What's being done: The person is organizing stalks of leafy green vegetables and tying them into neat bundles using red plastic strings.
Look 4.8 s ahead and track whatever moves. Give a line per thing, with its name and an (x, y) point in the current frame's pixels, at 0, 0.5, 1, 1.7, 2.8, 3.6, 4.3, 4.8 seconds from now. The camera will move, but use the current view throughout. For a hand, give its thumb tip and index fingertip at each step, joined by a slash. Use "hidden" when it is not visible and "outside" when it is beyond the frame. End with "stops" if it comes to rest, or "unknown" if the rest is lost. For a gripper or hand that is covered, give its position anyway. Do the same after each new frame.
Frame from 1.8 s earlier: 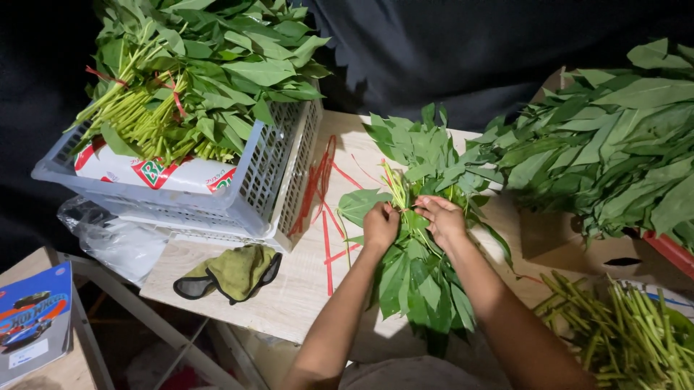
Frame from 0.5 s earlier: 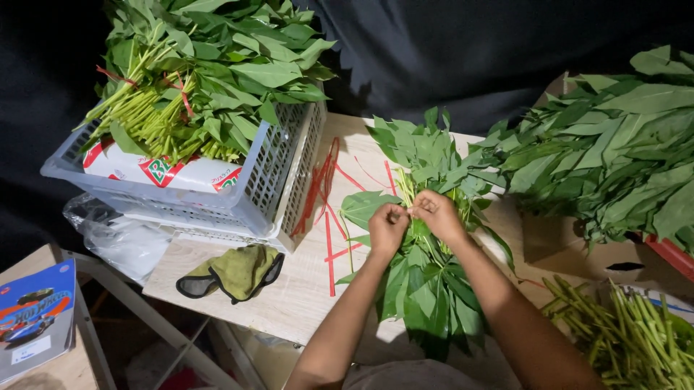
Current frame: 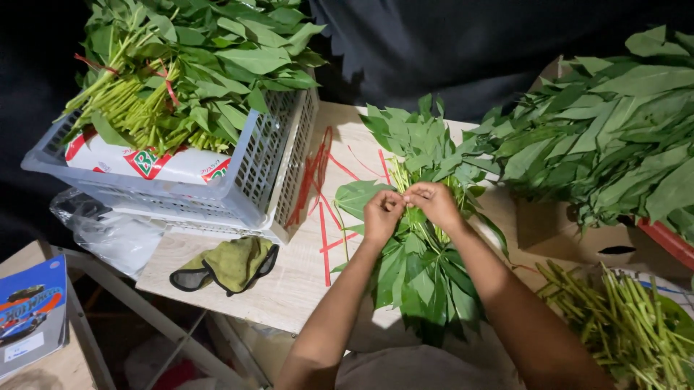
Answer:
left hand: (404, 202)/(401, 198) (406, 201)/(399, 193) (404, 203)/(396, 197) (407, 205)/(406, 197) (403, 202)/(400, 196) (408, 211)/(401, 180) (406, 212)/(407, 193) (404, 209)/(404, 203)

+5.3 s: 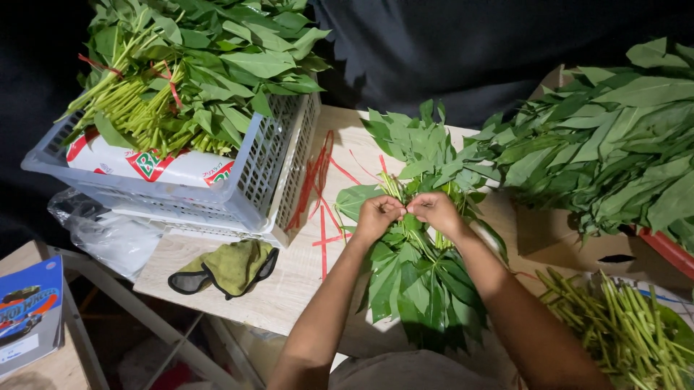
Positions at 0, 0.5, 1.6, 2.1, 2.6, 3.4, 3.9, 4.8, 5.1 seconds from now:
left hand: (404, 213)/(404, 205) (399, 208)/(397, 205) (398, 216)/(391, 211) (402, 214)/(400, 210) (407, 217)/(400, 201) (400, 220)/(403, 213) stops
right hand: (412, 210)/(409, 207) (420, 197)/(419, 191) (401, 219)/(398, 216) (406, 210)/(404, 206) (406, 214)/(401, 209) (405, 211)/(401, 207) (407, 207)/(405, 202) (406, 210)/(404, 211) (410, 212)/(409, 214)

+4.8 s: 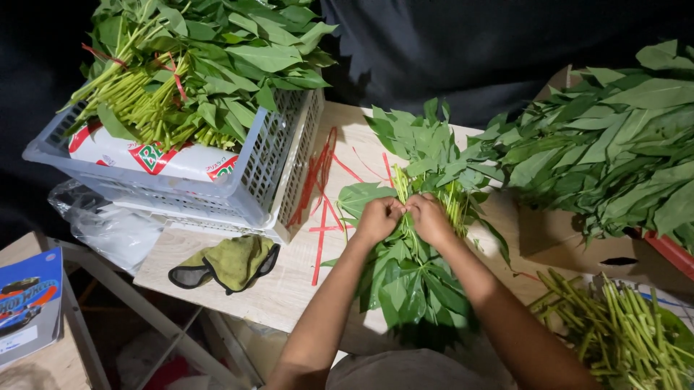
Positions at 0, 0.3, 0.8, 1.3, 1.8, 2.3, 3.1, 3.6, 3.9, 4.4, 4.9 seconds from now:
bunch of leafy green stalks: (415, 264) (417, 264) (415, 265) (415, 265) (416, 267) (416, 266) (417, 265) (417, 264) (419, 261) (412, 230) (427, 186)
red plastic string: (406, 208) (407, 210) (399, 211) (400, 212) (400, 212) (404, 212) (401, 216) (410, 213) (419, 215) (427, 185) (437, 151)
left hand: (404, 213)/(406, 213) (403, 212)/(408, 213) (394, 214)/(401, 213) (397, 213)/(401, 212) (397, 214)/(401, 213) (394, 219)/(396, 217) (387, 225)/(389, 224) (398, 217)/(401, 217) (421, 220)/(410, 222) (426, 192)/(419, 190) (445, 165)/(437, 158)
right hand: (408, 209)/(406, 210) (412, 211)/(412, 213) (406, 219)/(404, 211) (405, 214)/(403, 209) (405, 216)/(407, 211) (419, 207)/(419, 205) (429, 212)/(421, 214) (430, 213)/(427, 215) (425, 207)/(424, 208) (434, 177)/(436, 181) (473, 149)/(475, 148)

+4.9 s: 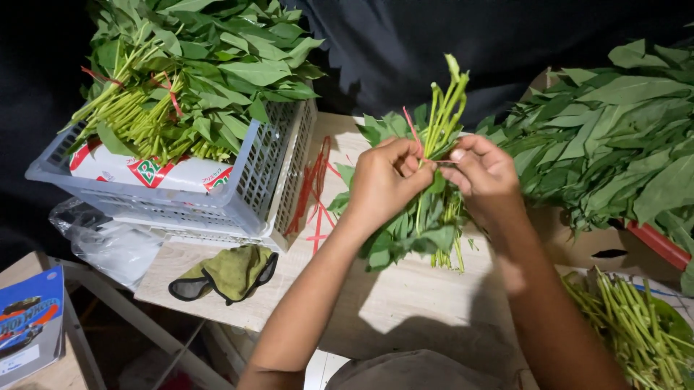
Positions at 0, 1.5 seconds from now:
bunch of leafy green stalks: (414, 190) (376, 165)
left hand: (429, 168)/(421, 162) (390, 195)/(375, 209)
right hand: (456, 152)/(458, 151) (395, 216)/(398, 201)

